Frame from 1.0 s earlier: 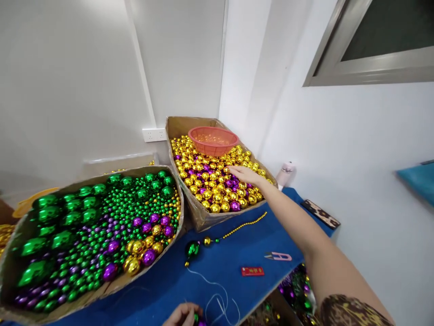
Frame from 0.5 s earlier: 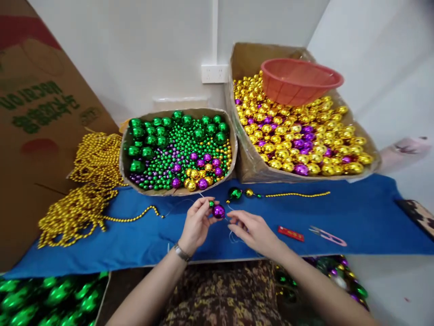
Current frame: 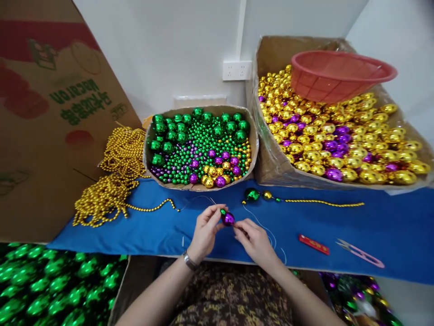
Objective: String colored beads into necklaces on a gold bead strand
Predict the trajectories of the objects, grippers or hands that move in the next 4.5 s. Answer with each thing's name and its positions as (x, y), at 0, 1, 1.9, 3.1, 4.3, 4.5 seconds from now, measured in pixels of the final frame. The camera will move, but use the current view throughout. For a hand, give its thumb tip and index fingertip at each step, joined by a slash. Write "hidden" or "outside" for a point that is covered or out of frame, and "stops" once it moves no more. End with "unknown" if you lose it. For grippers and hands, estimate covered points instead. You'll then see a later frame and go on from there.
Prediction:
long needle with white thread: (216, 205) (227, 198) (218, 206) (220, 213) (217, 196) (216, 197)
medium purple bead: (229, 219) (237, 214) (230, 216) (233, 221) (237, 219) (236, 219)
medium gold bead: hidden (207, 178) (211, 199) (211, 207) (224, 205) (222, 206)
left hand: (221, 210)/(224, 206) (209, 179)/(209, 171) (212, 202)/(210, 188) (214, 211)/(207, 194) (177, 169)/(179, 167) (178, 167)/(181, 166)
right hand: (236, 228)/(233, 230) (247, 225)/(245, 228) (242, 226)/(238, 228) (241, 231)/(238, 231) (241, 223)/(240, 216) (241, 223)/(240, 216)

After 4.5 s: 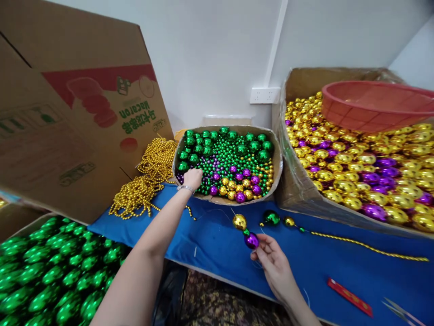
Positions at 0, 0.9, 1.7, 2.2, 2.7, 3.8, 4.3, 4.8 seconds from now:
gold bead strand necklace with colored beads: (312, 233) (312, 233) (312, 233) (312, 233) (312, 233) (303, 241) (297, 234) (300, 236)
long needle with white thread: (233, 212) (226, 213) (228, 215) (242, 232) (248, 220) hidden (423, 258) (311, 227)
medium purple bead: (252, 240) (249, 241) (250, 241) (248, 241) (240, 242) (249, 215) stops
small purple bead: hidden (222, 205) (224, 208) (232, 219) hidden hidden hidden (236, 227)
left hand: (201, 177)/(203, 176) (221, 204)/(219, 201) (224, 208)/(220, 205) (231, 216)/(230, 215) (240, 208)/(242, 206) (229, 224)/(239, 217) (233, 225)/(241, 225) (224, 219)/(234, 213)
right hand: (258, 245)/(257, 237) (258, 246)/(257, 239) (259, 247)/(259, 240) (257, 243)/(256, 238) (248, 230)/(241, 228) unknown

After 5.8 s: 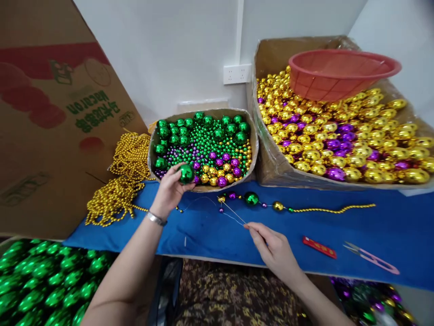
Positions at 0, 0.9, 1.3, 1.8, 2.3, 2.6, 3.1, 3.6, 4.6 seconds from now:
long needle with white thread: (235, 214) (220, 231) (222, 229) (231, 230) (220, 211) (222, 210) (233, 206) (246, 191) (229, 216)
large green bead: (186, 173) (197, 207) (196, 207) (213, 220) (231, 224) (233, 223) (247, 219) (261, 208) (238, 222)
small gold bead: hidden hidden hidden hidden hidden hidden hidden (236, 166) (227, 205)
left hand: (181, 170)/(186, 163) (197, 204)/(198, 199) (197, 205)/(196, 200) (220, 229)/(210, 207) (177, 173)/(177, 169) (190, 161)/(192, 159) (238, 151)/(241, 151) (234, 164)/(238, 162) (227, 205)/(228, 205)
right hand: (252, 232)/(244, 227) (242, 249)/(234, 246) (243, 247)/(235, 243) (241, 241)/(234, 238) (245, 239)/(239, 235) (248, 236)/(241, 234) (260, 234)/(254, 237) (270, 226)/(263, 226) (255, 227)/(248, 219)

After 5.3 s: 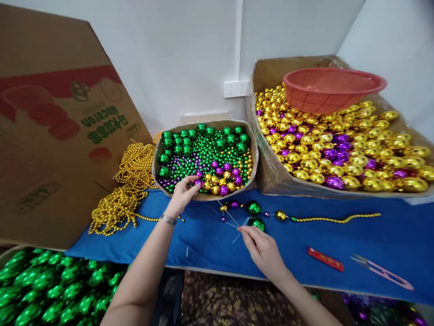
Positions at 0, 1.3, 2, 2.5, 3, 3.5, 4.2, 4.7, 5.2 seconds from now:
long needle with white thread: (230, 216) (231, 223) (232, 225) (224, 212) (222, 212) (223, 214) (222, 207) stops
medium purple bead: (198, 184) (216, 208) (218, 211) (236, 225) stops
small green bead: hidden hidden hidden hidden (208, 196) (209, 197) (229, 214) stops
left hand: (201, 184)/(200, 178) (216, 206)/(217, 199) (220, 215)/(220, 204) (186, 186)/(186, 185) (206, 196)/(207, 193) (207, 196)/(211, 193) (202, 177)/(204, 169) (205, 183)/(203, 174) (209, 185)/(207, 178)

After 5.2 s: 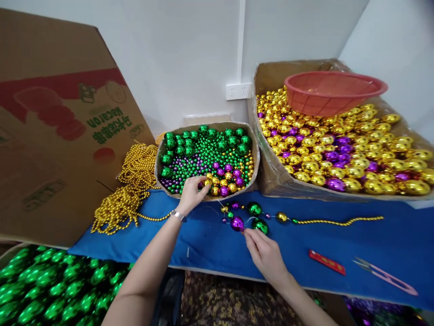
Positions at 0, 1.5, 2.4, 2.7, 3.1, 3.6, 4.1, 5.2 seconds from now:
long needle with white thread: (224, 207) (224, 218) (223, 203) (221, 201) (214, 205) (212, 206) (226, 229) (212, 213)
medium purple bead: (237, 224) (234, 231) (239, 232) (237, 230) (232, 233) (231, 233) (233, 238) hidden
small green bead: (231, 216) (227, 223) (236, 223) (233, 221) (227, 224) (225, 224) (228, 231) hidden
medium gold bead: (207, 184) (220, 211) (229, 212) (227, 211) (220, 213) (217, 215) (223, 224) (227, 240)
small purple bead: hidden hidden hidden hidden (200, 184) (207, 199) (218, 219) hidden
left hand: (211, 185)/(209, 179) (220, 214)/(218, 205) (185, 179)/(186, 177) (192, 184)/(194, 180) (198, 182)/(201, 179) (205, 199)/(208, 195) (218, 213)/(217, 213) (178, 175)/(172, 163)
right hand: (248, 235)/(241, 233) (243, 240)/(239, 227) (245, 239)/(243, 226) (242, 237)/(241, 224) (239, 240)/(237, 226) (238, 240)/(236, 228) (239, 242)/(234, 231) (224, 225)/(217, 223)

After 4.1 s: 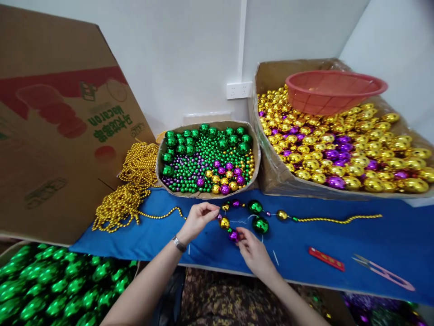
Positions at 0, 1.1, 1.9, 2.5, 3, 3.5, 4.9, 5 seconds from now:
long needle with white thread: (227, 227) (213, 211) (213, 216) (213, 218) (217, 222) (200, 212) (226, 203) (225, 202)
medium gold bead: (224, 223) (231, 239) stops
large green bead: (167, 171) (170, 168) (185, 205) (186, 207) (198, 213) (213, 221) (236, 217) (236, 218)
left hand: (219, 211)/(218, 212) (179, 174)/(173, 162) (180, 196)/(195, 195) (183, 199)/(196, 198) (190, 199)/(209, 204) (204, 204)/(221, 211) (219, 169)/(220, 169) (235, 169)/(235, 168)
right hand: (240, 241)/(235, 230) (225, 223)/(219, 221) (233, 231)/(225, 225) (232, 232)/(225, 226) (233, 232)/(226, 226) (229, 232)/(223, 230) (245, 226)/(241, 228) (246, 227)/(242, 229)

